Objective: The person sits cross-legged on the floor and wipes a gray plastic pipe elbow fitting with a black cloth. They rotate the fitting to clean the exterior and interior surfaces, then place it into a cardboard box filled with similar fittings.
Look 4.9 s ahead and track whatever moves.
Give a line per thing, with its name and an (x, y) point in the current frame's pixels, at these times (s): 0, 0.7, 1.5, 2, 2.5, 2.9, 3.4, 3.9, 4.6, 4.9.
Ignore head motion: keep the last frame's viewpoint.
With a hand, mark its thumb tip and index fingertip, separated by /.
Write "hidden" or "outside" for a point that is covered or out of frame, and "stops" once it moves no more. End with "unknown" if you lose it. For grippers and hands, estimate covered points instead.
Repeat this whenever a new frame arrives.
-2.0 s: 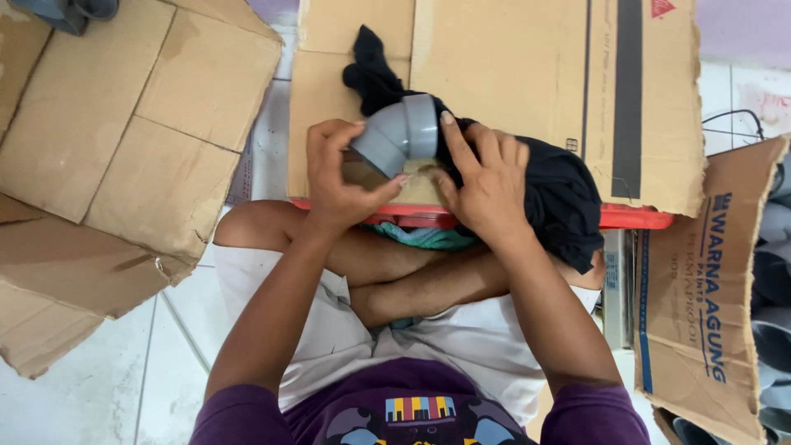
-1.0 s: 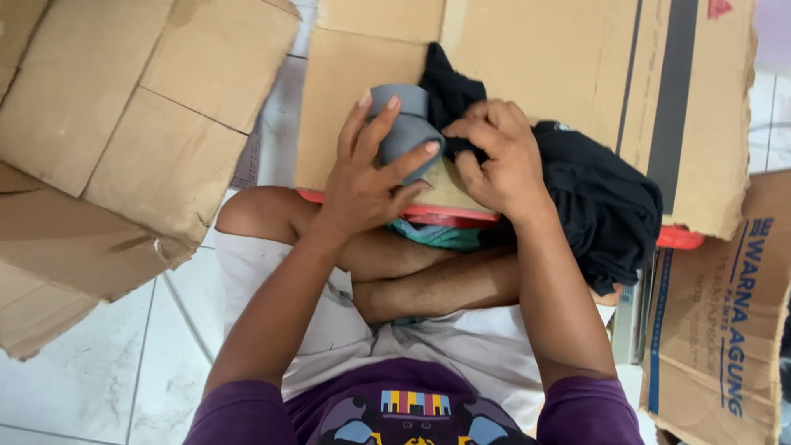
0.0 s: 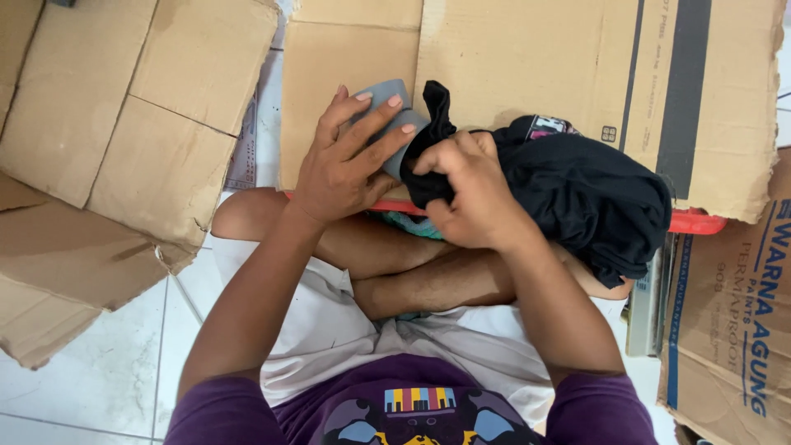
black cloth with print: (559, 185) (546, 181) (545, 184) (554, 180) (551, 185) (558, 188) (550, 182) (551, 185) (547, 184) (537, 185)
left hand: (415, 171)/(415, 127) (403, 161)/(405, 132) (392, 153)/(404, 131) (411, 194)/(405, 140) (411, 185)/(398, 124) (417, 195)/(404, 132) (416, 196)/(402, 133) (416, 192)/(405, 138) (413, 184)/(398, 134) (408, 174)/(396, 136)
right hand: (435, 202)/(422, 170) (435, 201)/(407, 173) (425, 186)/(404, 162) (445, 159)/(436, 138) (421, 187)/(414, 183) (439, 148)/(433, 130) (450, 146)/(431, 126) (449, 146)/(433, 124) (432, 157)/(406, 144) (405, 190)/(381, 183)

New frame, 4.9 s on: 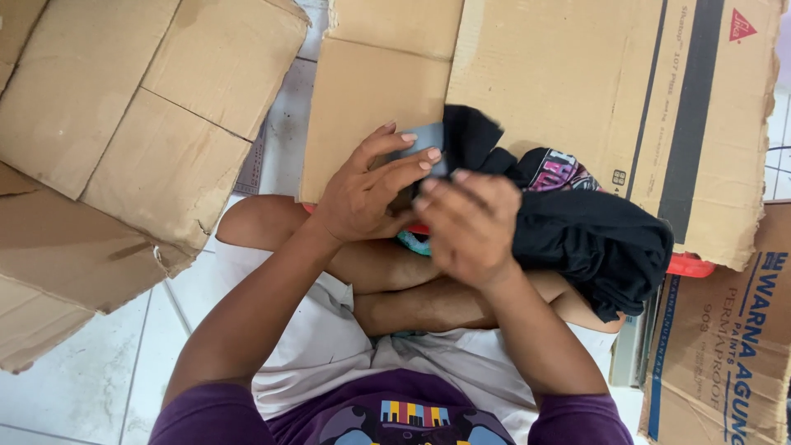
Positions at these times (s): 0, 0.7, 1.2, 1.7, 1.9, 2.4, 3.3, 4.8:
gray plastic pipe elbow: (420, 158) (424, 168) (424, 168) (409, 165) (453, 208) (660, 314) outside outside
black cloth with print: (566, 226) (573, 226) (574, 226) (577, 227) (578, 215) stops
left hand: (436, 201)/(434, 164) (441, 204)/(436, 162) (443, 210)/(439, 166) (439, 220)/(379, 139) (466, 299)/(436, 170) (625, 374)/(667, 294) outside outside
right hand: (438, 218)/(415, 209) (470, 186)/(460, 155) (467, 177)/(470, 150) (448, 215)/(463, 141) (465, 242)/(511, 131) (623, 318)/(741, 319) outside outside

